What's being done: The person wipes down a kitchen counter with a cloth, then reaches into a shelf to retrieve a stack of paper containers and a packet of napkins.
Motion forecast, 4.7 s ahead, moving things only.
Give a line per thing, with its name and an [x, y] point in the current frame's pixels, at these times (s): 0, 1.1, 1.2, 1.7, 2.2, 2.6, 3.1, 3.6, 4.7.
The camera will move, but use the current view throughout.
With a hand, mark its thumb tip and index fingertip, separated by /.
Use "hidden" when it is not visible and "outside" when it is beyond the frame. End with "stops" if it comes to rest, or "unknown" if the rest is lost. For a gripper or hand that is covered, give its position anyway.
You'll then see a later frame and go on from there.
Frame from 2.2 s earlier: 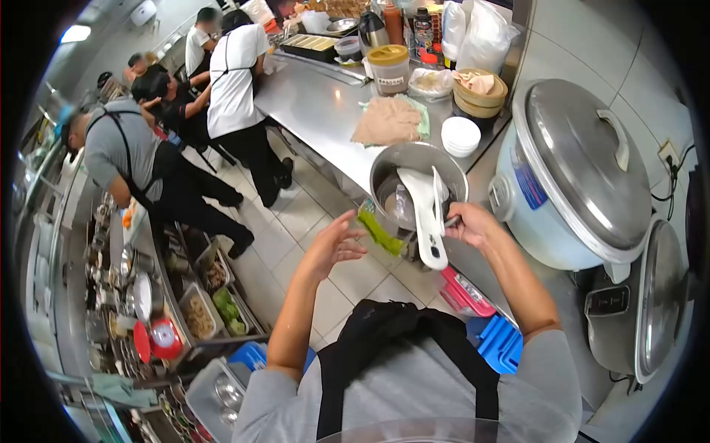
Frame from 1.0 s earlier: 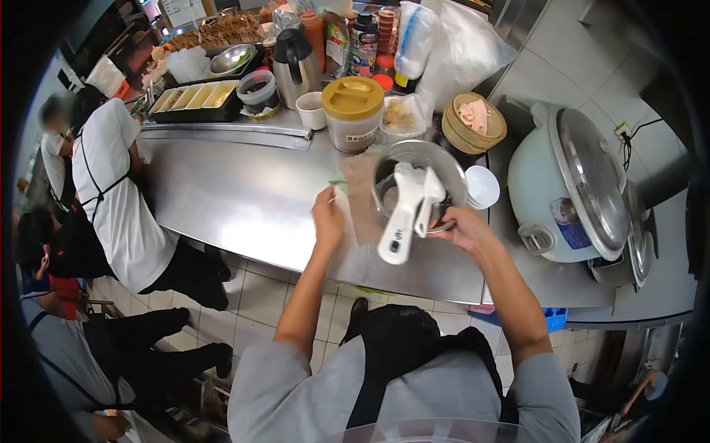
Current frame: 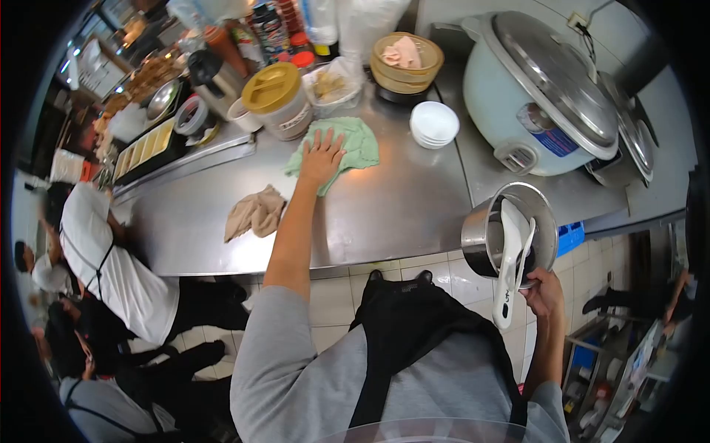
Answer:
steel pot with white rice paddles: [510, 233] [597, 283] [597, 282] [574, 247] [472, 196] [435, 193] stops
green cloth: [335, 151] [578, 195] [577, 205] [517, 208] [400, 201] [340, 193] [358, 222] [357, 217] [421, 136]
stack of small white bowls: [434, 124] [434, 124] [434, 124] [434, 124] [434, 124] [434, 124] [432, 124] [383, 109] [381, 109]
left hand: [340, 150]/[339, 133] [590, 208]/[591, 193] [588, 222]/[591, 210] [514, 226]/[512, 202] [390, 205]/[365, 188] [335, 204]/[312, 187] [376, 249]/[344, 223] [362, 221]/[337, 203] [420, 160]/[428, 146]
right hand: [531, 270]/[524, 262] [602, 306]/[601, 299] [602, 307]/[601, 300] [593, 274]/[588, 263] [508, 226]/[500, 216] [462, 218]/[458, 201] [450, 128]/[447, 126] [401, 110]/[395, 110] [471, 220]/[469, 207]

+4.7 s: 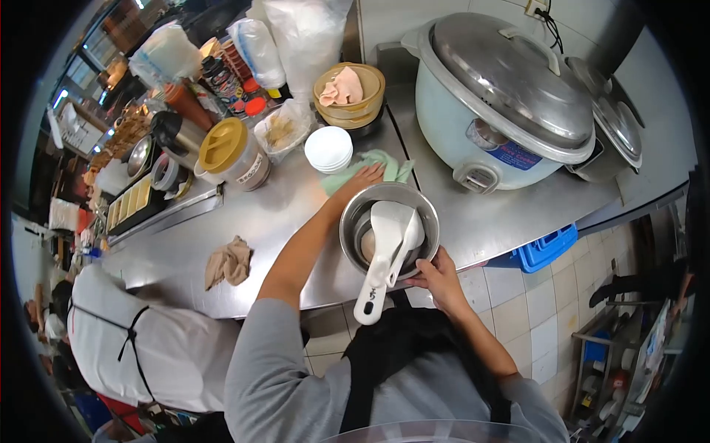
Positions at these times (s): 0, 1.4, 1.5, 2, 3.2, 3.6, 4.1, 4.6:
steel pot with white rice paddles: [388, 233] [385, 204] [382, 199] [383, 192] stops
brown cloth: [229, 262] [229, 262] [229, 262] [229, 262] hidden [172, 264] [165, 262] [168, 258]
green cloth: [369, 173] [454, 246] [445, 242] [552, 214] [193, 259] [173, 258] [160, 253] [159, 253]
left hand: [378, 194]/[385, 178] [355, 220]/[352, 197] [352, 212]/[352, 190] [337, 229]/[319, 215] [216, 408]/[216, 402] [181, 367]/[184, 365] [135, 316]/[137, 315] [112, 308]/[111, 305]
right hand: [420, 259]/[421, 243] [450, 243]/[471, 225] [431, 232]/[445, 209] [550, 206]/[566, 211] [186, 273]/[178, 256] [170, 270]/[163, 256] [159, 265]/[152, 251] [160, 264]/[152, 250]

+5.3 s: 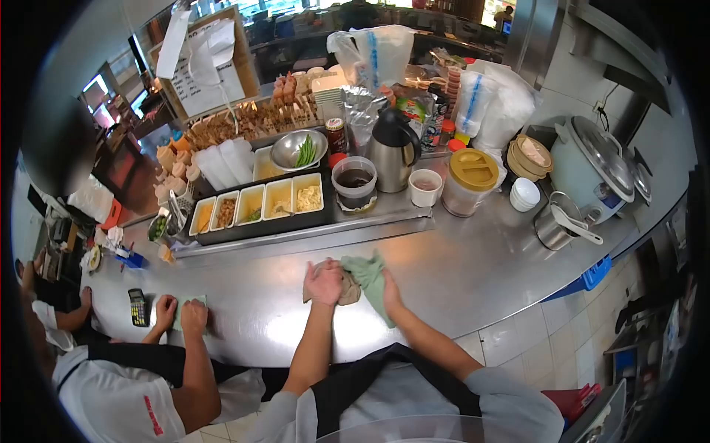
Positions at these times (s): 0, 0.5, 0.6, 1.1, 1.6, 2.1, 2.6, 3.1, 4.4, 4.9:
brown cloth: [336, 286] [326, 278] [322, 282] [325, 290] stops
green cloth: [371, 282] [427, 291] [423, 292] [347, 288] [319, 339] [344, 326] [389, 308] [402, 311] [412, 311] [406, 308]
left hand: [307, 261]/[327, 259] [350, 286]/[346, 273] [358, 286]/[353, 268] [300, 318]/[330, 310] [315, 324]/[304, 306] [338, 342]/[330, 321] [302, 360]/[292, 349] [390, 307]/[380, 282] [367, 300]/[368, 292] [359, 308]/[361, 295]
right hand: [378, 272]/[370, 266] [455, 271]/[430, 261] [447, 275]/[419, 266] [365, 285]/[336, 288] [296, 313]/[275, 315] [366, 309]/[346, 314] [378, 316]/[386, 304] [410, 279]/[413, 268] [450, 302]/[458, 291] [445, 302]/[447, 293]

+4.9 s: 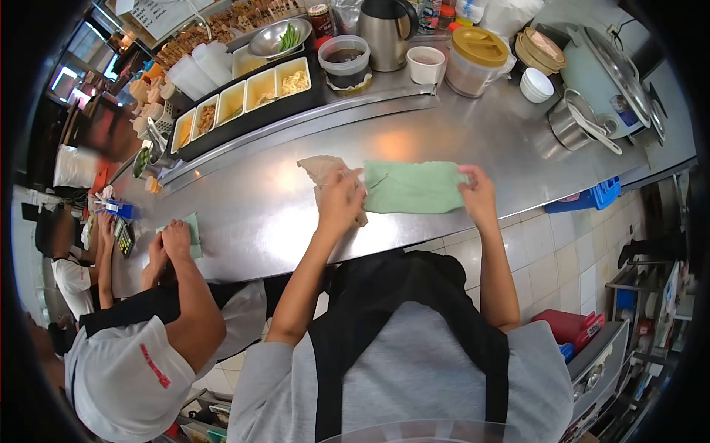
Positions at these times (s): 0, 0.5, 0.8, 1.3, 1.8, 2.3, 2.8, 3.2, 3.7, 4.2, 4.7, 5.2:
brown cloth: [326, 182] [336, 191] [329, 207] [327, 198] [322, 206] [305, 166] [316, 185] [312, 174] [302, 176] stops
green cloth: [414, 187] [389, 178] stops
left hand: [359, 189]/[360, 173] [312, 202]/[311, 201] [309, 199]/[306, 197] [317, 188]/[302, 170] [292, 193]/[294, 180] [242, 156]/[241, 146] [278, 222]/[283, 220] [268, 180]/[257, 179] [305, 173]/[289, 160] [306, 174]/[289, 161] [287, 180]/[278, 170] [274, 199]/[266, 200]
right hand: [458, 182]/[460, 172] [377, 190]/[381, 166] [329, 200]/[311, 185] [339, 195]/[335, 185] [337, 216]/[335, 199] [356, 140]/[350, 132] [384, 195]/[374, 191] [348, 146]/[344, 134] [316, 176]/[309, 154] [316, 176]/[308, 154] unknown

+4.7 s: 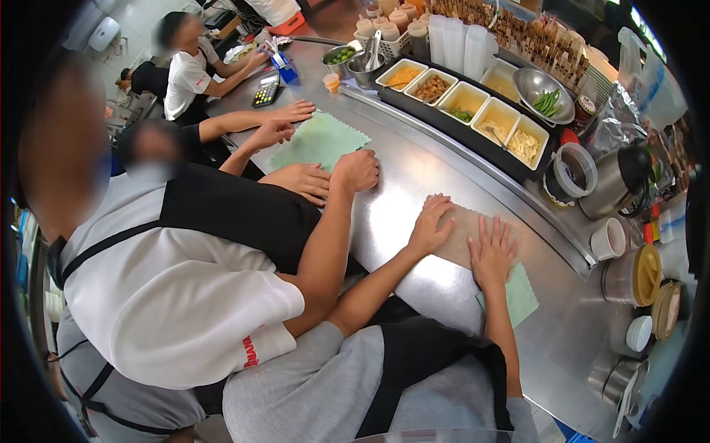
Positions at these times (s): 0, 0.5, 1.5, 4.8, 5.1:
left hand: [450, 218]/[452, 204] [425, 217]/[418, 209] [484, 239]/[486, 213] [476, 232]/[476, 206] [475, 231]/[476, 205]

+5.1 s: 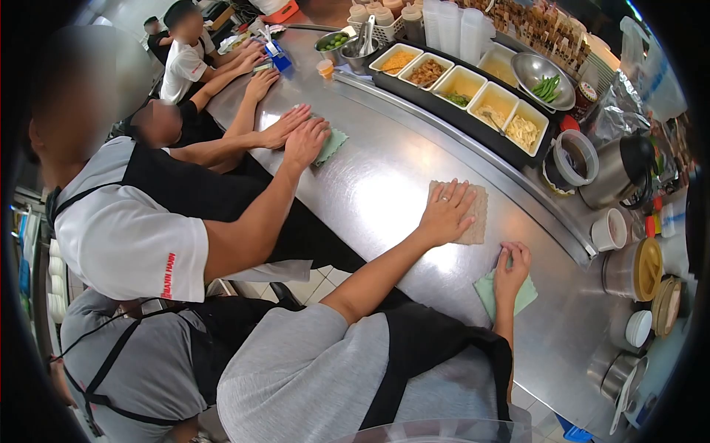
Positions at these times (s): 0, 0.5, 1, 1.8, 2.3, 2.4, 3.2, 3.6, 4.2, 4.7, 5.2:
left hand: [472, 218]/[473, 191] [473, 217]/[474, 189] [471, 206]/[471, 184] [472, 199]/[467, 200] [471, 199]/[466, 199] [471, 200]/[466, 200] [355, 106]/[355, 104] [315, 130]/[304, 120] [442, 191]/[437, 149] [436, 216]/[445, 191] [467, 219]/[474, 177]
right hand: [507, 251]/[506, 246] [508, 251]/[507, 246] [507, 251]/[506, 246] [499, 263]/[500, 248] [502, 251]/[502, 247] stops

